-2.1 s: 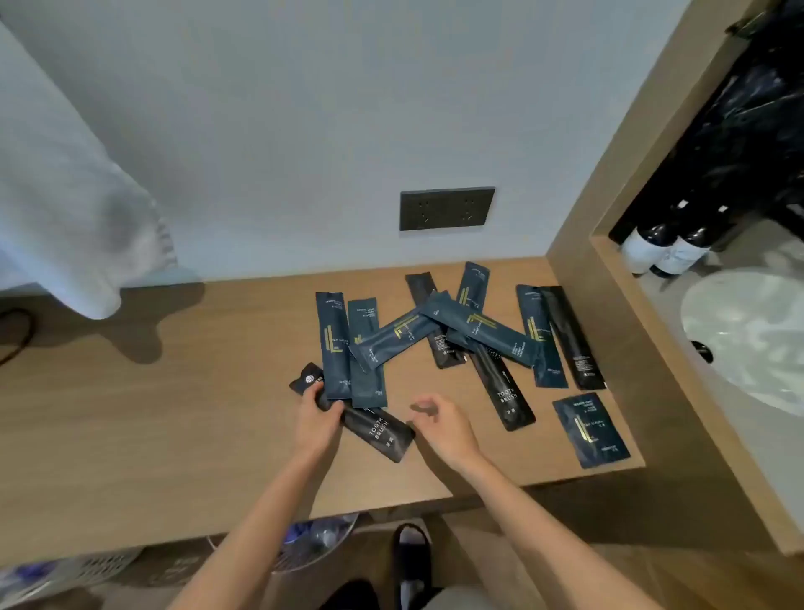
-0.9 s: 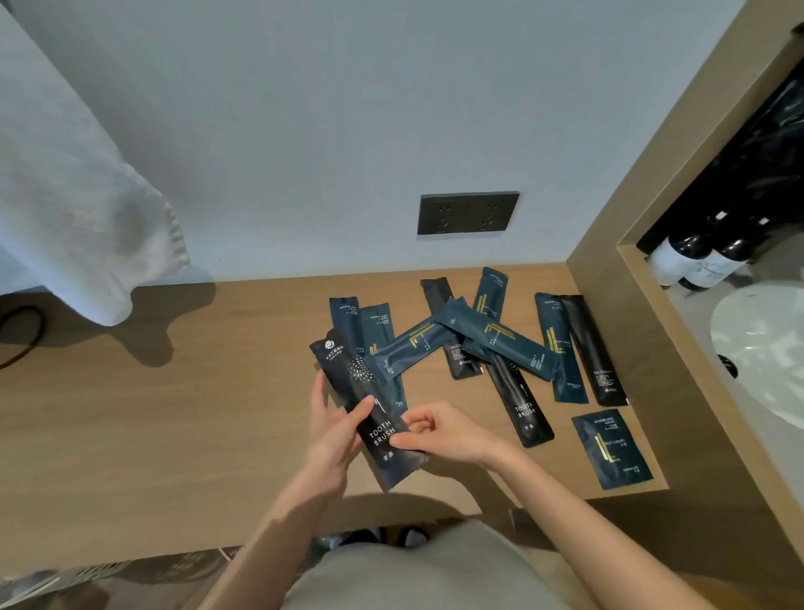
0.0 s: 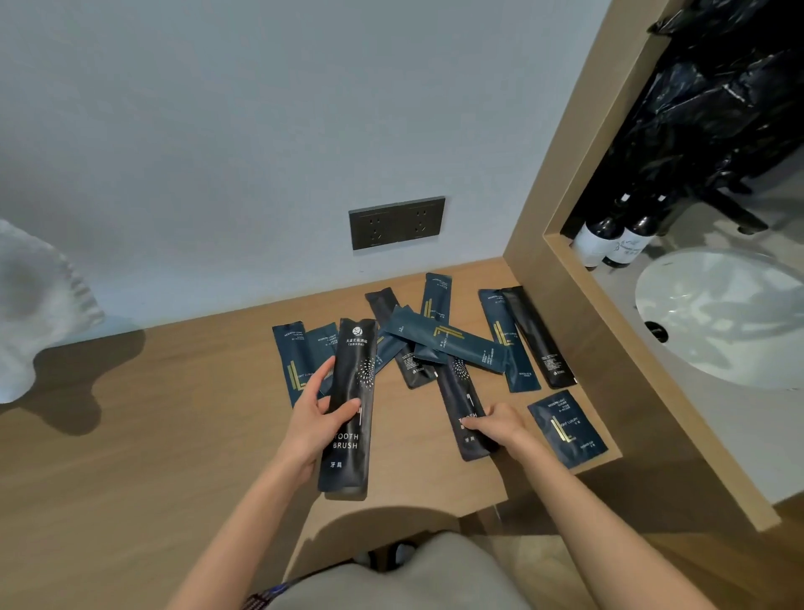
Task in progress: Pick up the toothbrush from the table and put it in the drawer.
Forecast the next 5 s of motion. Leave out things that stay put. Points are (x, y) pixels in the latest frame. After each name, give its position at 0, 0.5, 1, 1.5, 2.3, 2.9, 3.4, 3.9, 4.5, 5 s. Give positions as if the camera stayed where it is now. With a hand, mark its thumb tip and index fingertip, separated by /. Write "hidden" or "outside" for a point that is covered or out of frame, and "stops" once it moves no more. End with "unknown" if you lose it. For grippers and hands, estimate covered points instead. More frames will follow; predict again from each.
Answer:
black toothbrush packet: (349, 406) (387, 414) (412, 369) (396, 376) (398, 366) (397, 417) (507, 595) outside outside outside
black toothbrush packet: (462, 405) (473, 417) (456, 391) (428, 371) (430, 359) (438, 413) (561, 609) outside outside outside
black toothbrush packet: (539, 335) (539, 335) (539, 335) (537, 331) (533, 326) (567, 360) (712, 577) outside outside outside
left hand: (358, 401)/(337, 356) (396, 406)/(411, 397) (445, 376)/(454, 391) (430, 371)/(424, 383) (429, 357)/(419, 369) (435, 413)/(422, 431) (559, 606)/outside outside outside outside
right hand: (460, 422)/(477, 425) (480, 436)/(486, 436) (459, 428)/(471, 429) (542, 378)/(545, 367) (561, 367)/(559, 338) (573, 412)/(582, 387) outside outside outside outside

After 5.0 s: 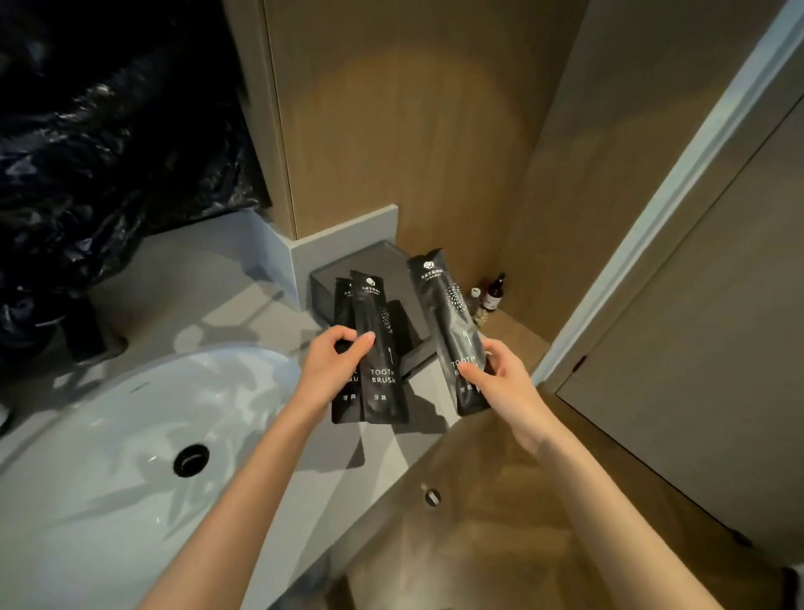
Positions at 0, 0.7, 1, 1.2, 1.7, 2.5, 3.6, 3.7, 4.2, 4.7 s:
black toothbrush packet: (344, 352) (357, 297) (360, 296) (369, 300) stops
black toothbrush packet: (378, 348) (384, 309) (388, 306) (384, 309) (384, 309) (384, 309) (384, 309) (384, 309) (386, 301) (391, 304)
black toothbrush packet: (450, 331) (411, 272) (406, 272) (413, 269) (418, 271) (418, 271) (418, 271) (416, 270) (410, 276) (420, 271)
dark gray box drawer: (418, 358) (418, 358) (418, 358) (418, 358) (418, 358) (459, 365) (472, 383) stops
left hand: (374, 333)/(367, 347) (376, 295)/(365, 298) (378, 295)/(355, 284) (394, 291)/(374, 283) (440, 367)/(438, 360) (452, 382)/(467, 402) (414, 372)/(404, 380) (406, 336)/(388, 337) (407, 319)/(360, 313) (393, 309)/(375, 314)
right hand: (459, 357)/(464, 338) (427, 285)/(418, 265) (425, 287)/(418, 263) (436, 285)/(422, 260) (466, 320)/(449, 318) (458, 314)/(443, 313) (450, 293)/(439, 279) (442, 294)/(433, 272) (426, 296)/(426, 276) (431, 278)/(437, 281)

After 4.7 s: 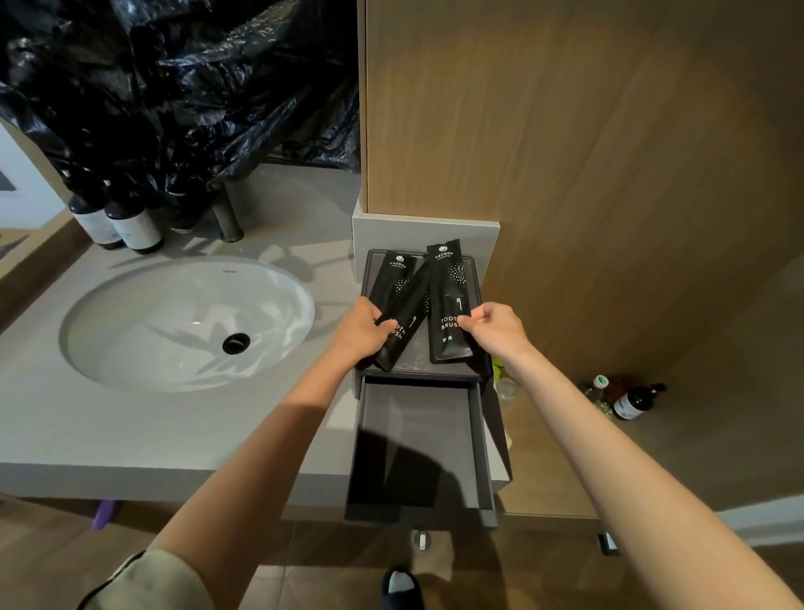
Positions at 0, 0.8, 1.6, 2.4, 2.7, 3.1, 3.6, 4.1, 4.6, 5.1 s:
black toothbrush packet: (404, 317) (327, 381) (313, 381) (350, 399) (393, 412) (443, 498) (414, 437) (410, 437) (405, 439) (400, 442)
black toothbrush packet: (448, 301) (441, 475) (392, 436) (367, 452) stops
left hand: (393, 321)/(376, 316) (300, 400)/(287, 411) (285, 403)/(271, 414) (323, 416)/(308, 427) (382, 453)/(364, 453) (350, 428)/(343, 405) (366, 444)/(357, 405) (365, 448)/(357, 410) (365, 447)/(359, 407) (353, 410)/(340, 383)
right hand: (459, 316)/(466, 323) (467, 496)/(460, 508) (413, 449)/(414, 443) (391, 409)/(387, 407) (410, 397)/(413, 379) (451, 476)/(438, 460) (434, 423)/(427, 411) (428, 423)/(433, 387) (404, 452)/(406, 391) (407, 434)/(400, 398)

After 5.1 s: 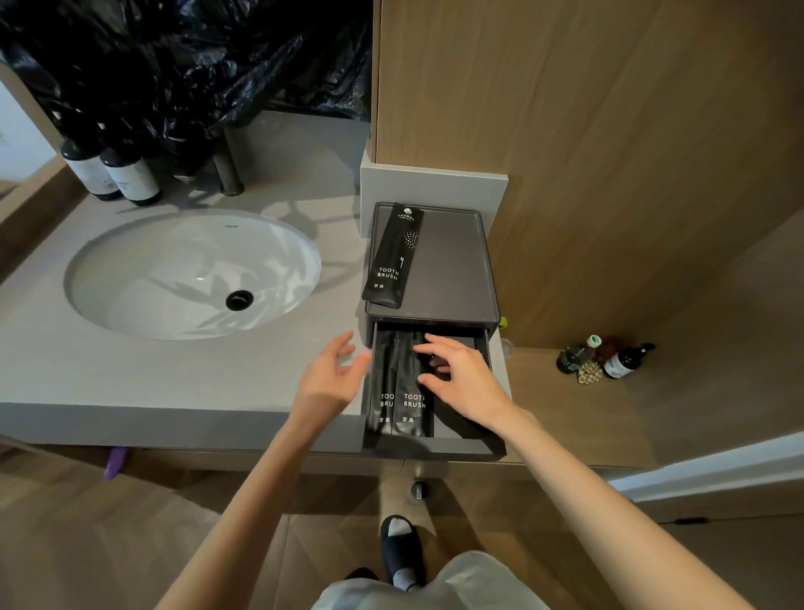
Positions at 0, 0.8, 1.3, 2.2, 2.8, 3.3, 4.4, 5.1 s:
black toothbrush packet: (394, 254) (396, 247) (436, 289) (464, 424) (441, 377) stops
black toothbrush packet: (384, 380) (384, 380) (384, 380) (384, 380) (384, 380) (384, 380) (388, 352) (385, 362)
left hand: (367, 352)/(353, 329) (367, 275)/(354, 287) (393, 326)/(382, 342) (383, 375)/(367, 345) (381, 383)/(371, 345) (394, 376)/(395, 347) (391, 363)/(386, 373) (407, 386)/(395, 343)
right hand: (419, 375)/(412, 343) (452, 329)/(445, 299) (457, 296)/(460, 269) (474, 410)/(467, 375) (461, 370)/(455, 329) (423, 380)/(432, 341) (428, 377)/(422, 334) (435, 398)/(427, 349)

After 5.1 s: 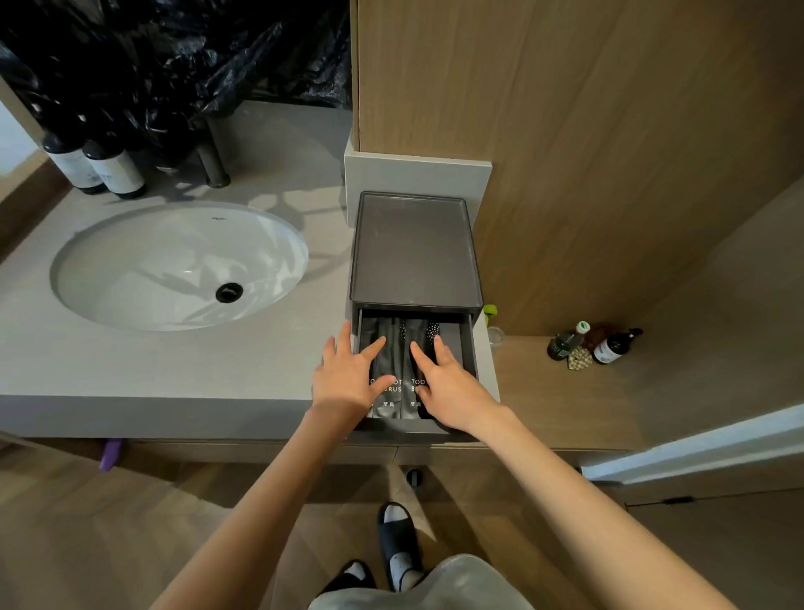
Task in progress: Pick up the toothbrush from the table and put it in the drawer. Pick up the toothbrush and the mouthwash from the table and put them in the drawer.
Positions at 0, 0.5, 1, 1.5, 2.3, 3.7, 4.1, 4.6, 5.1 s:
left hand: (392, 371)/(381, 329) (389, 378)/(382, 333) (375, 374)/(365, 327) (133, 518)/(144, 485) outside outside outside outside outside
right hand: (420, 382)/(413, 335) (431, 395)/(412, 341) (424, 384)/(410, 341) (278, 447)/(257, 432) outside outside outside outside outside

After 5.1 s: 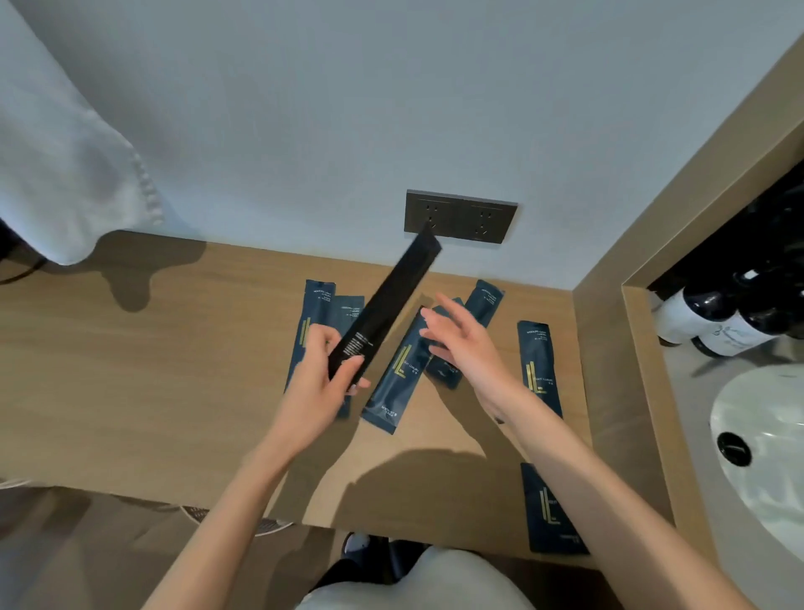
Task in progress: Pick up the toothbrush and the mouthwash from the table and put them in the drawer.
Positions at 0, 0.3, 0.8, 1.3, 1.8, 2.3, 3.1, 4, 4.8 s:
black toothbrush packet: (383, 309) (462, 338) (504, 342) (470, 387) (453, 416) (465, 508) outside outside outside
square blue mouthwash sachet: (554, 511) (554, 511) (554, 511) (552, 508) (545, 504) (610, 563) outside outside outside
left hand: (354, 355)/(342, 351) (434, 390)/(420, 374) (489, 384)/(496, 352) (480, 415)/(480, 394) (470, 448)/(468, 427) (479, 569)/(484, 527) outside outside outside
right hand: (427, 315)/(432, 292) (475, 317)/(479, 305) (533, 352)/(521, 346) (542, 511)/(569, 466) (527, 513)/(560, 469) (598, 559)/(608, 536) outside outside outside

